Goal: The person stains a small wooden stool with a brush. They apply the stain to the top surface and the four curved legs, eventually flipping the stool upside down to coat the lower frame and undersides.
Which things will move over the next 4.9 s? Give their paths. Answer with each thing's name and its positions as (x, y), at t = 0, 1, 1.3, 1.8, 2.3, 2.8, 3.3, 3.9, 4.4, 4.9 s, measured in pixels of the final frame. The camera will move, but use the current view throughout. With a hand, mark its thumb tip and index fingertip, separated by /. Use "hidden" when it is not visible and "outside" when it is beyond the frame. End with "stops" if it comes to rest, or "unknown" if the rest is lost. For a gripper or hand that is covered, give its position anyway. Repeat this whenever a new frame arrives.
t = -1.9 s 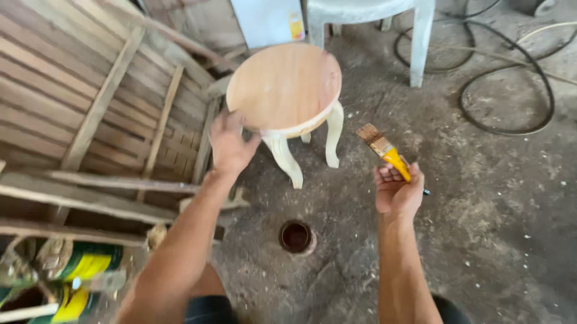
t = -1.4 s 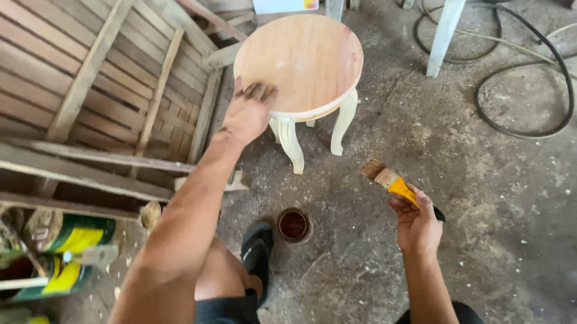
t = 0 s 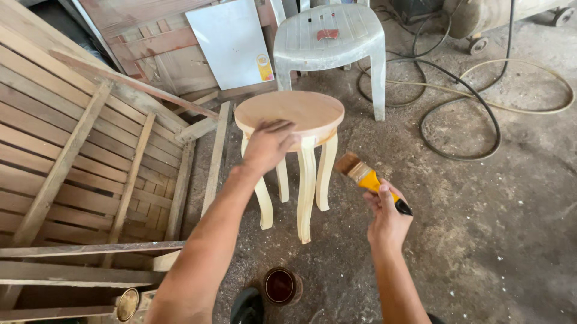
small wooden stool: (296, 140) (286, 139) (285, 136) (282, 138) (287, 138) (276, 131) (297, 139) (295, 136) (282, 137) (282, 135)
yellow-handled paintbrush: (370, 181) (320, 157) (322, 157) (337, 162) (338, 187) (327, 245) (286, 298) (336, 285) (372, 193) (360, 186)
left hand: (295, 140)/(294, 128) (290, 125)/(291, 126) (288, 126)/(287, 125) (289, 131)/(289, 126) (293, 131)/(290, 120) (281, 126)/(277, 112) (301, 124)/(301, 114) (293, 125)/(295, 116) (288, 129)/(288, 117) (281, 130)/(282, 116)
right hand: (386, 189)/(383, 182) (332, 164)/(332, 159) (338, 168)/(334, 161) (338, 174)/(343, 166) (345, 193)/(344, 185) (332, 247)/(333, 241) (283, 300)/(283, 294) (340, 285)/(342, 283) (387, 203)/(389, 197) (368, 195)/(371, 191)

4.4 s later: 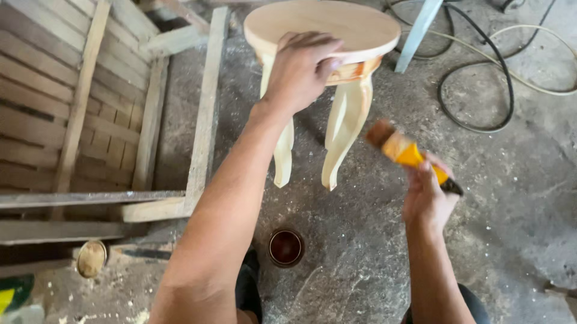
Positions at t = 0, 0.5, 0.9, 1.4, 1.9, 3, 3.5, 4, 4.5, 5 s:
small wooden stool: (325, 70) (327, 68) (328, 71) (332, 68) (331, 69) (331, 68) (320, 71) (307, 68) (316, 62) (317, 65)
yellow-handled paintbrush: (408, 154) (400, 145) (371, 162) (358, 178) (351, 197) (342, 211) (315, 203) (315, 189) (348, 125) (337, 138)
left hand: (336, 61)/(339, 44) (327, 60)/(334, 41) (328, 60)/(333, 41) (330, 55)/(336, 38) (330, 56)/(334, 39) (329, 55)/(336, 39) (330, 53)/(333, 38) (322, 45)/(326, 32) (332, 46)/(337, 28) (333, 43)/(338, 32)
right hand: (426, 167)/(427, 161) (408, 157)/(411, 152) (379, 169)/(379, 165) (362, 186)/(365, 180) (357, 197)/(359, 193) (352, 219)/(349, 215) (318, 203)/(315, 203) (309, 203)/(311, 198) (346, 145)/(341, 138) (332, 142)/(337, 147)

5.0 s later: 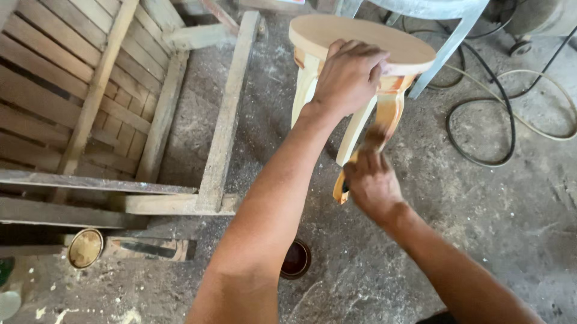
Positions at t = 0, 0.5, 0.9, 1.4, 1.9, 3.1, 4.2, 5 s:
small wooden stool: (359, 81) (365, 77) (357, 80) (368, 86) (368, 92) (352, 89) (356, 93) (358, 89)
yellow-handled paintbrush: (362, 155) (372, 129) (397, 149) (450, 124) (453, 124) (307, 243) (360, 148) (362, 135)
left hand: (380, 63)/(386, 54) (380, 66)/(388, 54) (378, 77)/(383, 58) (378, 85)/(385, 64) (375, 93)/(384, 70) (355, 68)/(367, 52) (353, 58)/(349, 62) (358, 61)/(353, 64)
right hand: (357, 158)/(361, 164) (360, 150)/(367, 149) (390, 151)/(398, 141) (444, 133)/(450, 125) (452, 120)/(454, 116) (308, 248)/(309, 239) (373, 158)/(371, 152) (373, 147)/(372, 142)

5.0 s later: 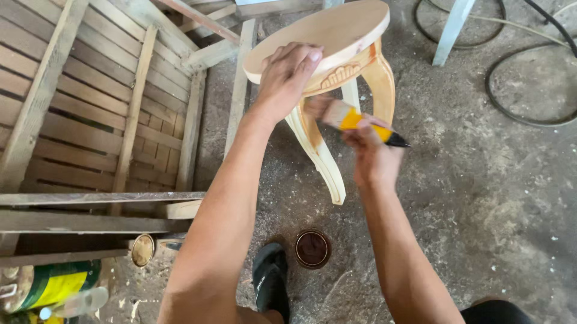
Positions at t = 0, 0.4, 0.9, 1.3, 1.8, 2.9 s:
small wooden stool: (326, 79) (325, 79) (325, 80) (324, 77) (323, 72) (340, 62)
yellow-handled paintbrush: (353, 121) (359, 187) (368, 207) (360, 204) (364, 197) hidden
left hand: (314, 54)/(320, 55) (318, 60)/(316, 62) (323, 63)/(318, 58) (324, 62)/(317, 54) (319, 54)/(321, 42) (383, 34)/(380, 25)
right hand: (366, 132)/(367, 126) (367, 182)/(366, 182) (369, 203)/(369, 202) (365, 199)/(364, 197) (374, 200)/(372, 196) (338, 124)/(340, 107)

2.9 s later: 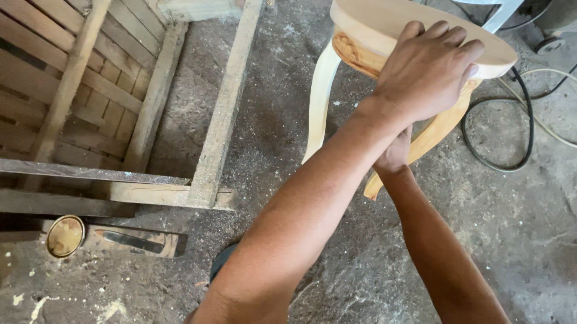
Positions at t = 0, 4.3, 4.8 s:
small wooden stool: (406, 76) (389, 93) (390, 94)
yellow-handled paintbrush: hidden (340, 249) (318, 248)
left hand: (472, 64)/(469, 52) (426, 63)/(410, 59) (418, 74)/(401, 62)
right hand: (357, 135)/(362, 118) (348, 252)/(349, 243) (323, 254)/(326, 248)

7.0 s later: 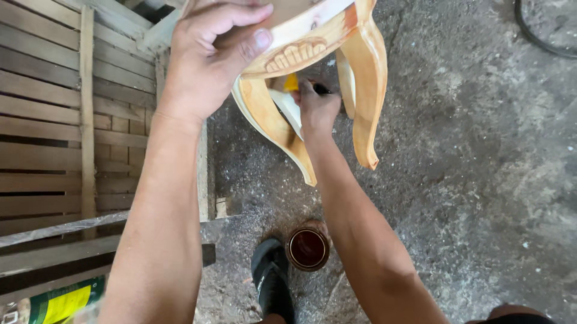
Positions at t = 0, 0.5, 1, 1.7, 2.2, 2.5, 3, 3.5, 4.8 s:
small wooden stool: (293, 59) (289, 50) (290, 58) (293, 57) (289, 53) (289, 54) (324, 29) (329, 47) (402, 29)
yellow-handled paintbrush: (294, 84) (303, 101) (313, 114) (312, 127) (325, 139) (310, 104) (385, 134) (443, 204) (354, 243)
left hand: (270, 34)/(268, 4) (266, 33)/(265, 3) (273, 38)/(271, 9) (269, 38)/(265, 7) (272, 35)/(266, 5) (277, 32)/(273, 4) (401, 7)/outside (369, 80)/outside (452, 22)/outside
right hand: (300, 70)/(302, 70) (311, 96)/(316, 95) (317, 107)/(319, 106) (324, 129)/(321, 128) (332, 138)/(332, 136) (323, 108)/(320, 104) (396, 146)/(399, 134) (453, 223)/(462, 206) (367, 251)/(369, 241)

